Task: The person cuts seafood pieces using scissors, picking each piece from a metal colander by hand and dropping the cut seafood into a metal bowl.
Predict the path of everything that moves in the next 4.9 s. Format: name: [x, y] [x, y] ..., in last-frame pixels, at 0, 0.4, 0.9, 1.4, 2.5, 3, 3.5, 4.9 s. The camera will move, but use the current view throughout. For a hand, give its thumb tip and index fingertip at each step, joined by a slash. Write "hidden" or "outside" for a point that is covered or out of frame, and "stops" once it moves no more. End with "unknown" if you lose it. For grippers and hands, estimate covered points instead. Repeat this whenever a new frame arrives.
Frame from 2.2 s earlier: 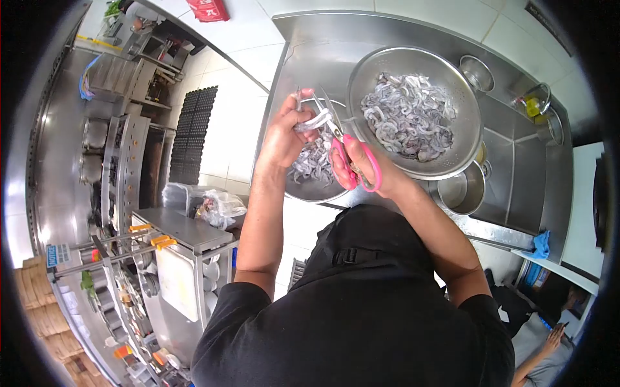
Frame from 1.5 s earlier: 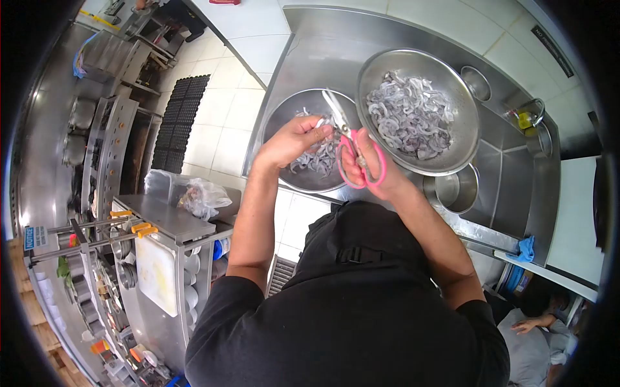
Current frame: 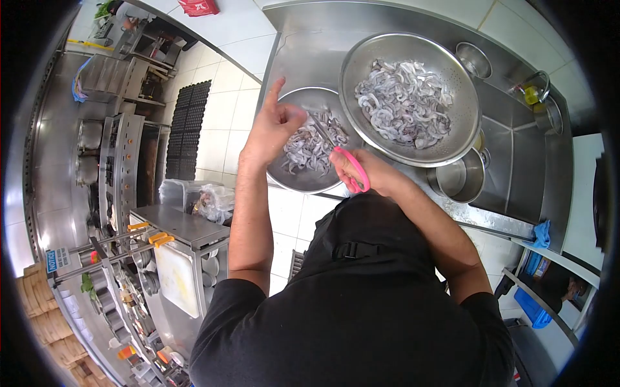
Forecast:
pink-handled scissors: [336, 150] [335, 148] [339, 146] [346, 147] [344, 151] [340, 154] [335, 155] [478, 154]
gray-white squid piece: [304, 116] [305, 118] [308, 117] [313, 113] [319, 130] [317, 137] [310, 142] hidden
left hand: [304, 117]/[282, 84] [299, 118]/[292, 101] [313, 120]/[305, 108] [311, 115]/[310, 113] [320, 131]/[324, 138] [318, 142]/[321, 146] [309, 145]/[312, 150] [390, 92]/[383, 84]
right hand: [331, 155]/[344, 177] [331, 152]/[346, 177] [338, 141]/[346, 174] [339, 147]/[353, 177] [331, 162]/[356, 177] [327, 169]/[351, 178] [323, 169]/[350, 178] [479, 154]/[469, 184]

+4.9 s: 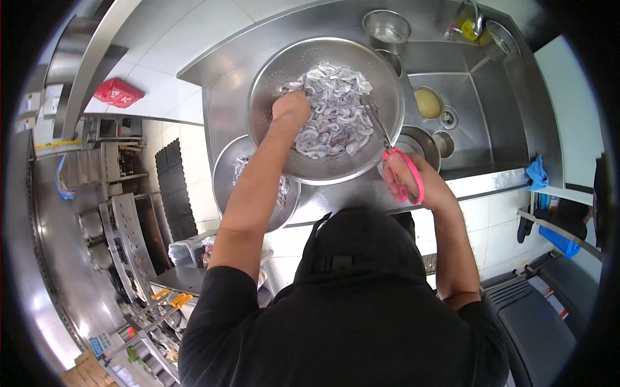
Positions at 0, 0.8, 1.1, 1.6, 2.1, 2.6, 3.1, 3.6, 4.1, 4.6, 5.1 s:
pink-handled scissors: [390, 151] [399, 135] [398, 139] [395, 145] [388, 149] [362, 154] [339, 163] [281, 152] [267, 167] [245, 186] [229, 195]
long white squid piece: [306, 94] [278, 53] hidden hidden hidden hidden hidden hidden hidden hidden hidden
white squid tentacle piece: hidden hidden hidden hidden [313, 96] [293, 87] [264, 76] [236, 70] [222, 122] [216, 161] [182, 169]
left hand: [307, 107]/[299, 102] [275, 52]/[276, 50] [273, 77]/[267, 67] [332, 120]/[328, 109] [317, 91]/[319, 92] [301, 98]/[295, 74] [267, 75]/[263, 71] [237, 69]/[236, 64] [209, 117]/[213, 105] [207, 160]/[214, 153] [180, 164]/[183, 153]
right hand: [388, 154]/[394, 186] [400, 134]/[399, 168] [398, 141]/[399, 173] [391, 148]/[395, 180] [384, 151]/[389, 183] [356, 159]/[370, 187] [334, 168]/[345, 196] [282, 147]/[286, 184] [265, 164]/[286, 198] [245, 183]/[268, 209] [234, 188]/[247, 219]

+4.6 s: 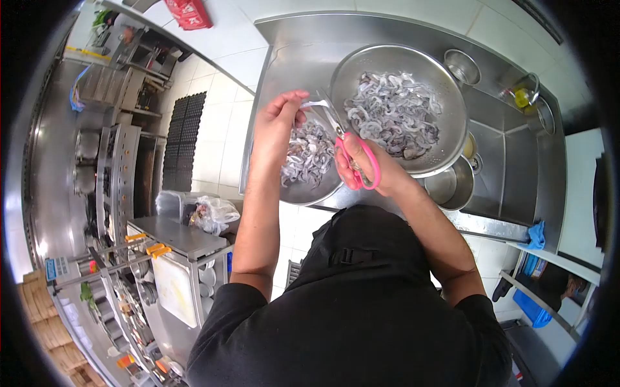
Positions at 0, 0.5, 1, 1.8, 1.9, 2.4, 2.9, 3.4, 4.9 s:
pink-handled scissors: [342, 136] [324, 137] [320, 123] [301, 130] [300, 135] [320, 113] [324, 155] [310, 170] [312, 166]
white squid tentacle piece: [306, 104] [280, 89] [281, 97] [290, 118] [290, 123] [295, 152] [270, 140] [268, 134] [285, 144]
left hand: [299, 98]/[306, 96] [286, 82]/[288, 76] [288, 106]/[286, 89] [295, 133]/[294, 137] [297, 137]/[294, 144] [294, 156]/[293, 149] [274, 142]/[271, 130] [271, 135]/[268, 130] [279, 135]/[282, 135]
right hand: [351, 132]/[349, 170] [341, 131]/[326, 172] [333, 122]/[323, 160] [307, 118]/[305, 161] [307, 123]/[308, 164] [329, 99]/[328, 143] [320, 151]/[332, 182] [302, 176]/[326, 197] [302, 174]/[324, 192]

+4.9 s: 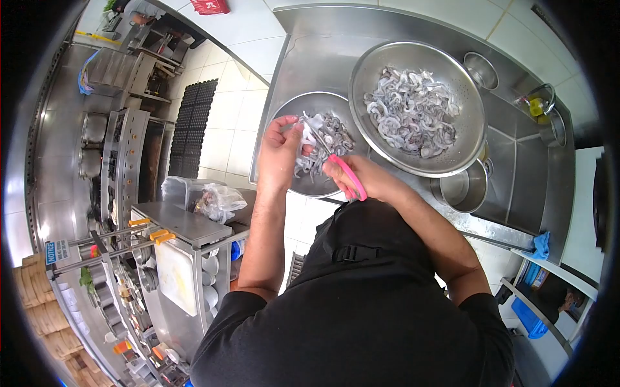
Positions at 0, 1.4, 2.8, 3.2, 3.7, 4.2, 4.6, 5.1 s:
pink-handled scissors: [332, 158] [330, 154] [368, 146] [441, 154] [515, 173] [516, 168] [506, 164] [497, 167]
white squid tentacle piece: [305, 134] [314, 137] [312, 145] hidden hidden hidden hidden hidden
left hand: [299, 124]/[302, 123] [317, 152]/[329, 141] [315, 153]/[307, 127] [360, 107]/[359, 102] [450, 140]/[453, 126] [444, 123]/[442, 118] [411, 96]/[412, 88] [419, 101]/[417, 93]
right hand: [323, 165]/[343, 185] [327, 155]/[337, 185] [363, 138]/[368, 173] [437, 155]/[433, 181] [517, 172]/[501, 191] [517, 167]/[502, 190] [507, 163]/[493, 186] [495, 167]/[484, 190]

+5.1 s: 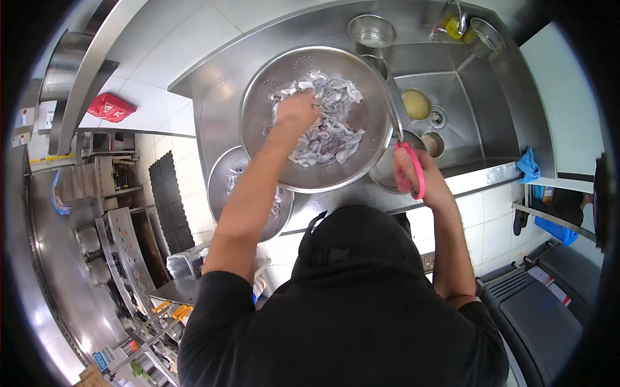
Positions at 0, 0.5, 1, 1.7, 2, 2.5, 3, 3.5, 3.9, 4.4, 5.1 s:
pink-handled scissors: [403, 144] [335, 173] [268, 179] [229, 208] [231, 210] [236, 204] [248, 225] [245, 224] [248, 220] [251, 221] [258, 216]
gray squid tentacle piece: [312, 100] [288, 107] [231, 159] [221, 189] [229, 194] [238, 203] [214, 197] [215, 202] [220, 208] [222, 211] [230, 211]
left hand: [313, 108]/[309, 101] [288, 103]/[283, 104] [229, 162]/[223, 158] [229, 193]/[238, 198] [236, 202]/[242, 204] [241, 208]/[235, 197] [215, 205]/[206, 187] [222, 204]/[207, 188] [225, 206]/[201, 195] [227, 208]/[218, 201] [238, 211]/[234, 207]
right hand: [396, 149]/[400, 175] [338, 170]/[335, 200] [271, 175]/[270, 204] [227, 208]/[244, 228] [229, 204]/[248, 229] [231, 198]/[254, 220] [240, 232]/[273, 241] [238, 231]/[270, 240] [240, 230]/[268, 235] [243, 233]/[270, 236] [250, 236]/[280, 225]

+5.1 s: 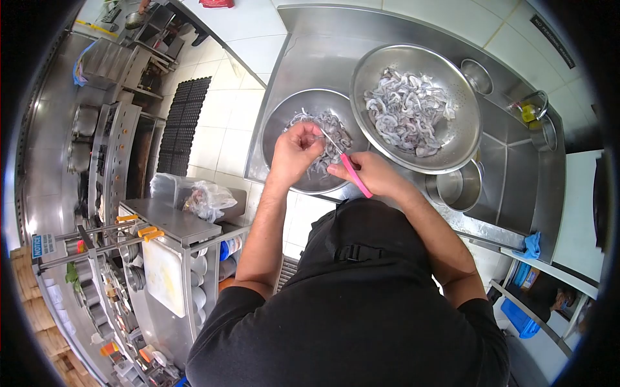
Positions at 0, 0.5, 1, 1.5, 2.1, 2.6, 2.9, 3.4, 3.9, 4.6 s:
pink-handled scissors: [344, 157] [344, 158] [345, 160] [342, 162] [340, 164] [346, 154] [340, 162] [395, 162] [503, 161] [493, 146]
gray squid tentacle piece: [313, 137] [315, 144] [313, 147] [315, 155] [309, 157] [298, 154] [317, 154] hidden hidden hidden
left hand: [323, 142]/[319, 136] [322, 148]/[320, 142] [323, 151]/[320, 146] [323, 158]/[322, 153] [318, 160]/[317, 155] [301, 165]/[300, 149] [328, 155]/[331, 135] [310, 143]/[309, 124] [410, 102]/[413, 95] [407, 91]/[400, 86]
right hand: [330, 171]/[355, 179] [331, 174]/[357, 177] [331, 177]/[360, 180] [329, 176]/[352, 179] [333, 160]/[352, 186] [343, 142]/[349, 179] [347, 140]/[350, 186] [400, 157]/[398, 196] [505, 159]/[493, 184] [492, 144]/[490, 169]

